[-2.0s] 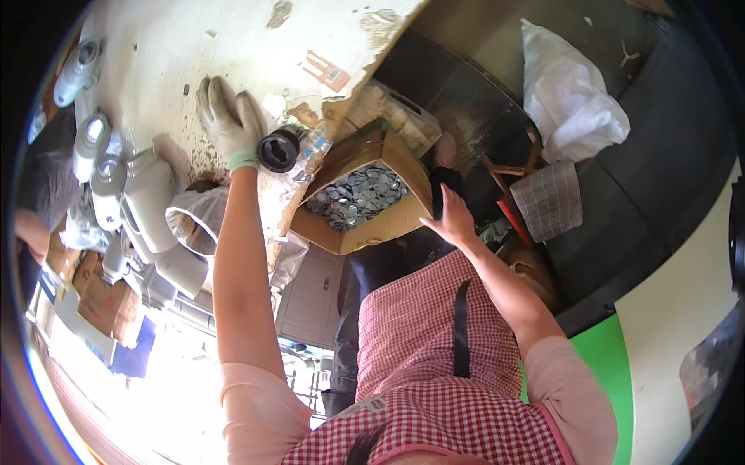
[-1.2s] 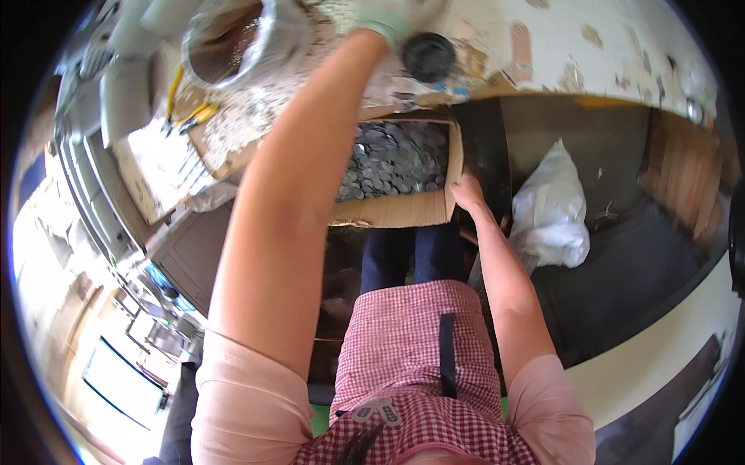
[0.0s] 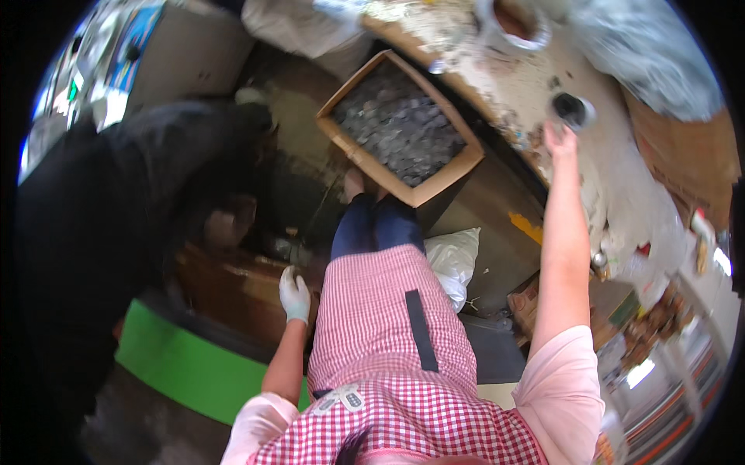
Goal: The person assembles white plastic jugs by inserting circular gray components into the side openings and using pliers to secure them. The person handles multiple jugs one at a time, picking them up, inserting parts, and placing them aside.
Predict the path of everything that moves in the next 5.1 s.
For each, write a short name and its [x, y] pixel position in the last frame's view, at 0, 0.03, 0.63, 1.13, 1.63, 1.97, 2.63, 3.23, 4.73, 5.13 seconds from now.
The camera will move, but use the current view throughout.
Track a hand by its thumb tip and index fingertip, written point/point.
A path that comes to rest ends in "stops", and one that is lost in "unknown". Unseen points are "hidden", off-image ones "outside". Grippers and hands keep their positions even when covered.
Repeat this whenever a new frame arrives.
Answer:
white plastic jug: hidden hidden hidden hidden hidden [163, 333] [223, 353] [279, 301] [385, 380] [422, 366]
left hand: [300, 276]/[294, 266] [298, 281]/[292, 273] [281, 316]/[274, 316] [245, 325]/[236, 333] [189, 310]/[184, 322] [163, 306]/[161, 323] [207, 343]/[210, 346] [302, 334]/[269, 318] [338, 320]/[351, 315] [252, 363]/[291, 325]
right hand: [562, 121]/[555, 120] [562, 120]/[556, 120] [356, 257]/[354, 250] [329, 247]/[326, 242] [319, 206]/[322, 201] [328, 202]/[330, 198] [323, 206]/[324, 201] [293, 279]/[261, 237] [370, 334]/[365, 288] [584, 459]/outside

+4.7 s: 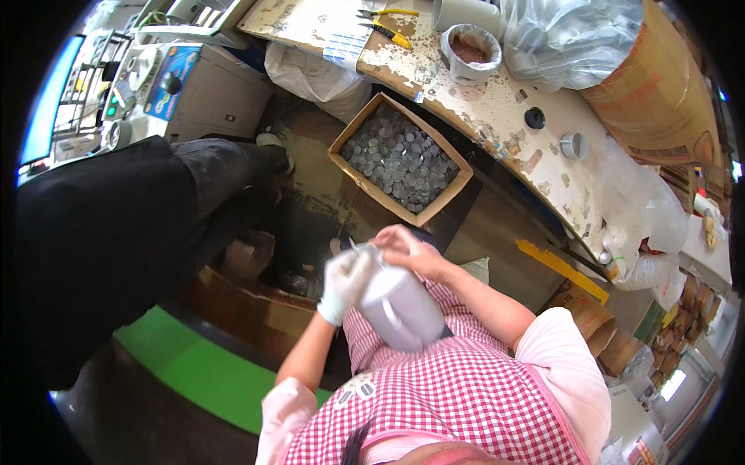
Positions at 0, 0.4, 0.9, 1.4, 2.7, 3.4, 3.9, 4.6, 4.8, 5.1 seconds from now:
white plastic jug: [399, 302] [418, 258] [492, 258] [519, 263] [410, 273] [379, 201] [392, 197] [248, 286] [186, 279] [163, 279]
left hand: [366, 254]/[374, 257] [326, 238]/[346, 225] [407, 217]/[396, 214] [455, 225]/[420, 193] [414, 254]/[374, 226] [395, 205]/[339, 187] [410, 201]/[356, 183] [213, 300]/[206, 327] [163, 305]/[159, 314] [132, 302]/[133, 308]
right hand: [386, 258]/[381, 239] [525, 263]/[535, 257] [458, 286]/[443, 258] [481, 258]/[464, 236] [427, 165]/[428, 175] [423, 167]/[422, 165] [428, 185]/[427, 186] [448, 183]/[456, 181] [462, 198]/[471, 197] [477, 187]/[488, 187]

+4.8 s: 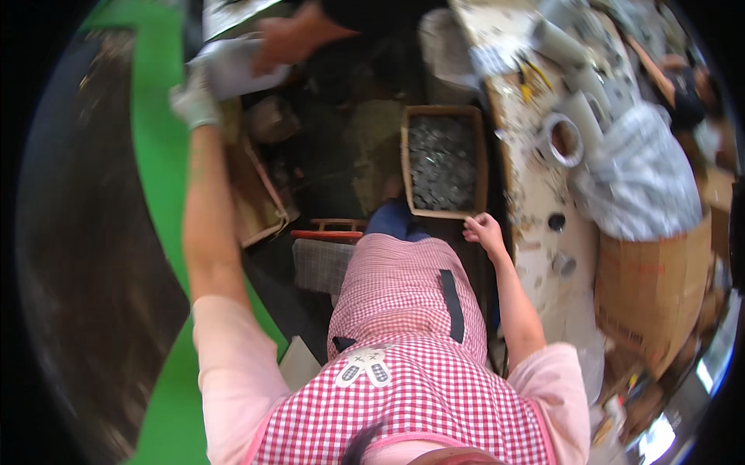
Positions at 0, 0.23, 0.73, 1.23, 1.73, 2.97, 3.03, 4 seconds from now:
white plastic jug: [239, 66] [217, 52] hidden hidden hidden hidden hidden hidden
left hand: [204, 61]/[186, 68] [181, 38]/[172, 46] [273, 160]/[264, 156] [230, 191]/[219, 194] [234, 196]/[228, 194] [231, 193]/[221, 179] [233, 192]/[221, 181] [241, 198]/[237, 189]
right hand: [467, 217]/[473, 223] [483, 222]/[488, 230] [533, 191]/[540, 195] [350, 170]/[351, 167] stops

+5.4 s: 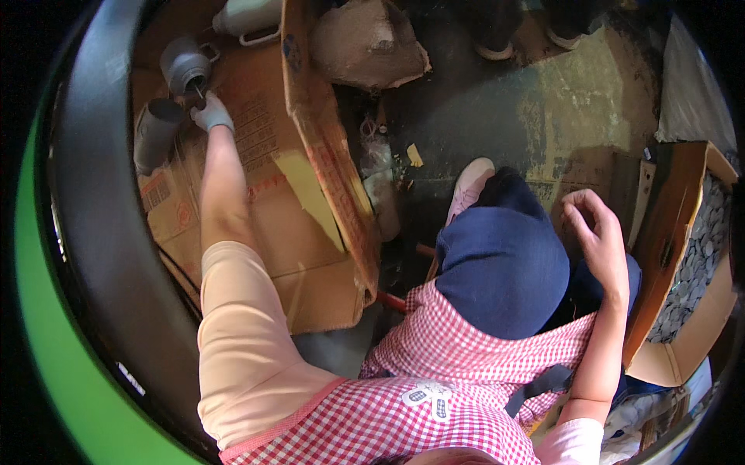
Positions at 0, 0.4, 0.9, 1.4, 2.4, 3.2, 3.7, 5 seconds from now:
white plastic jug: [155, 134] [155, 134] [155, 134] [305, 185] [515, 345] [660, 270] [650, 430] hidden
white plastic jug: [186, 65] [194, 60] [249, 114] [272, 140] stops
white branched plastic sprue: hidden hidden hidden hidden [524, 305] [646, 289] [629, 460] outside
left hand: [210, 92]/[199, 106] [213, 81]/[217, 78] [305, 139]/[307, 135] [267, 218]/[244, 192] [532, 423]/[560, 396] unknown
right hand: [567, 208]/[567, 207] [561, 212]/[561, 211] [579, 220]/[578, 216] [589, 216]/[586, 208] [560, 428]/[587, 353] unknown

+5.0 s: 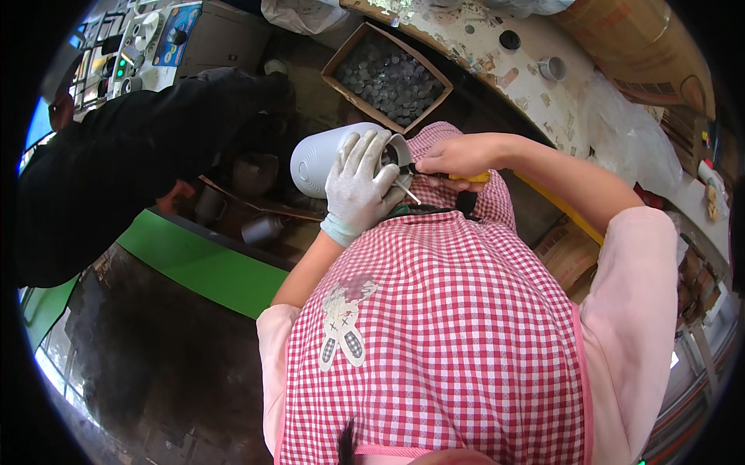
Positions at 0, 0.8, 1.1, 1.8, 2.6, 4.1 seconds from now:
white plastic jug: [343, 160] [303, 22] outside [347, 62] [342, 125] [380, 179]
yellow-handled pliers: [452, 176] [456, 93] [471, 114] [449, 38] outside outside
white branched plastic sprue: [404, 186] hidden hidden hidden [384, 61] [384, 61]
left hand: [403, 182]/[389, 172] [358, 16]/[334, 19] outside [329, 32]/[324, 43] [329, 116]/[318, 124] [376, 197]/[385, 206]
right hand: [420, 165]/[443, 183] [436, 60]/[431, 84] [472, 89]/[460, 106] [441, 28]/[437, 28] outside/[384, 2] [431, 81]/[426, 79]

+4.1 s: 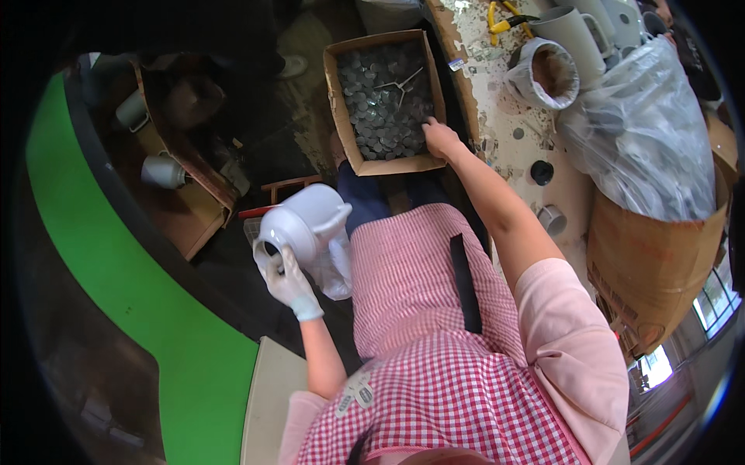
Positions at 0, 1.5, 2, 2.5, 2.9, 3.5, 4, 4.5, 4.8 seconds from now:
white plastic jug: [303, 227] [490, 277] [478, 249] [496, 243] [502, 245] [500, 244] [479, 254] [398, 235] [260, 153]
small gray disc: hidden [565, 221] [537, 295] [540, 283] [541, 279] [525, 279] [495, 277] [421, 269] [275, 190]
left hand: [287, 247]/[291, 261] [521, 192]/[464, 198] [517, 172]/[475, 164] [536, 166]/[506, 157] [542, 169]/[514, 159] [532, 165]/[496, 161] [485, 159]/[442, 164] [364, 132]/[336, 153] [205, 99]/[213, 111]
right hand: [429, 139]/[426, 131] [572, 224]/[561, 216] [546, 296]/[540, 287] [545, 283]/[543, 277] [545, 277]/[551, 273] [529, 272]/[550, 265] [507, 280]/[513, 232] [425, 274]/[425, 194] [382, 148]/[388, 126]

